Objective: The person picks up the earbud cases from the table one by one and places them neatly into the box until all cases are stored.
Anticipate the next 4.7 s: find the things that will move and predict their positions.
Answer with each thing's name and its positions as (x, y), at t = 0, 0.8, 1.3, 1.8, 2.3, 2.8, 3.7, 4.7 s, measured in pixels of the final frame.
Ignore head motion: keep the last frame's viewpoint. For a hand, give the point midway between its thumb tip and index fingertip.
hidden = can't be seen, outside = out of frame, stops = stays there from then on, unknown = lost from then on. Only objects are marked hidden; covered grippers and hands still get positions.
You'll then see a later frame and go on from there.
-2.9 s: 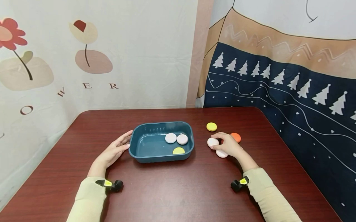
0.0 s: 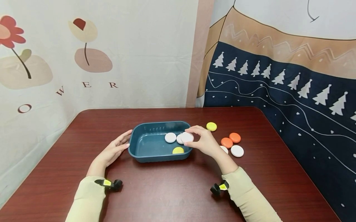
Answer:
white round earbud case: (187, 138) (175, 142) (169, 142) (168, 144) (148, 145) stops
right hand: (180, 138) (168, 142) (162, 142) (161, 143) (162, 143) (169, 135) (188, 123) (202, 120)

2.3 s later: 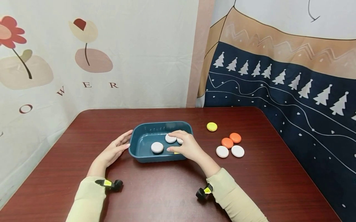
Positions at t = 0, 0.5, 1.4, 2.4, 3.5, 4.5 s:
right hand: (163, 143) (169, 135) (189, 123) (202, 120) (205, 121) (206, 124)

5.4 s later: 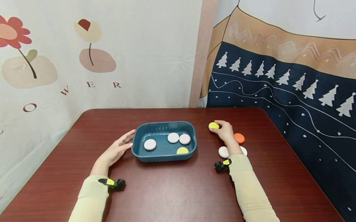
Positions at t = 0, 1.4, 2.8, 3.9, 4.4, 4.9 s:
yellow round earbud case: (214, 126) (208, 119) (188, 123) (174, 134) (170, 139) (169, 141)
right hand: (208, 125) (202, 117) (182, 121) (166, 134) (162, 138) (161, 141)

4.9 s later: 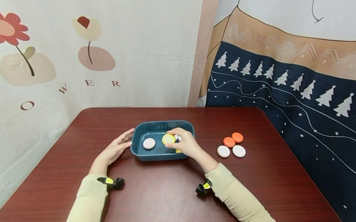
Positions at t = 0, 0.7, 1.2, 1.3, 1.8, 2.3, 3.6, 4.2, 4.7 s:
yellow round earbud case: (169, 140) (170, 148) stops
right hand: (161, 140) (161, 139) (164, 135) (166, 133) (177, 125) (186, 121) (206, 118) (216, 119) (222, 121)

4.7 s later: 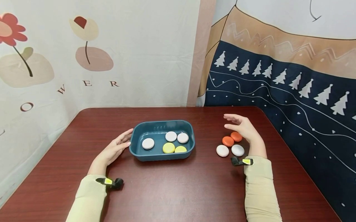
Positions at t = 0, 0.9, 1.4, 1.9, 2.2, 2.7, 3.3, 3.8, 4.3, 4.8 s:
right hand: (220, 120) (231, 127) (231, 130) (230, 133) (230, 134) (230, 135) (230, 135) (230, 135) (230, 132) (229, 129)

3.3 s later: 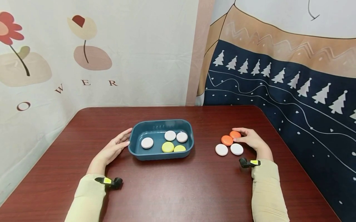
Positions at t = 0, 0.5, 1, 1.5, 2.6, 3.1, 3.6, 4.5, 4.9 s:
orange round earbud case: (235, 135) (235, 135) (235, 133) (234, 129) (225, 124) (217, 123) (208, 124) (194, 127) (188, 129)
right hand: (228, 135) (229, 134) (229, 131) (228, 128) (218, 123) (210, 122) (200, 122) (186, 126) (180, 129)

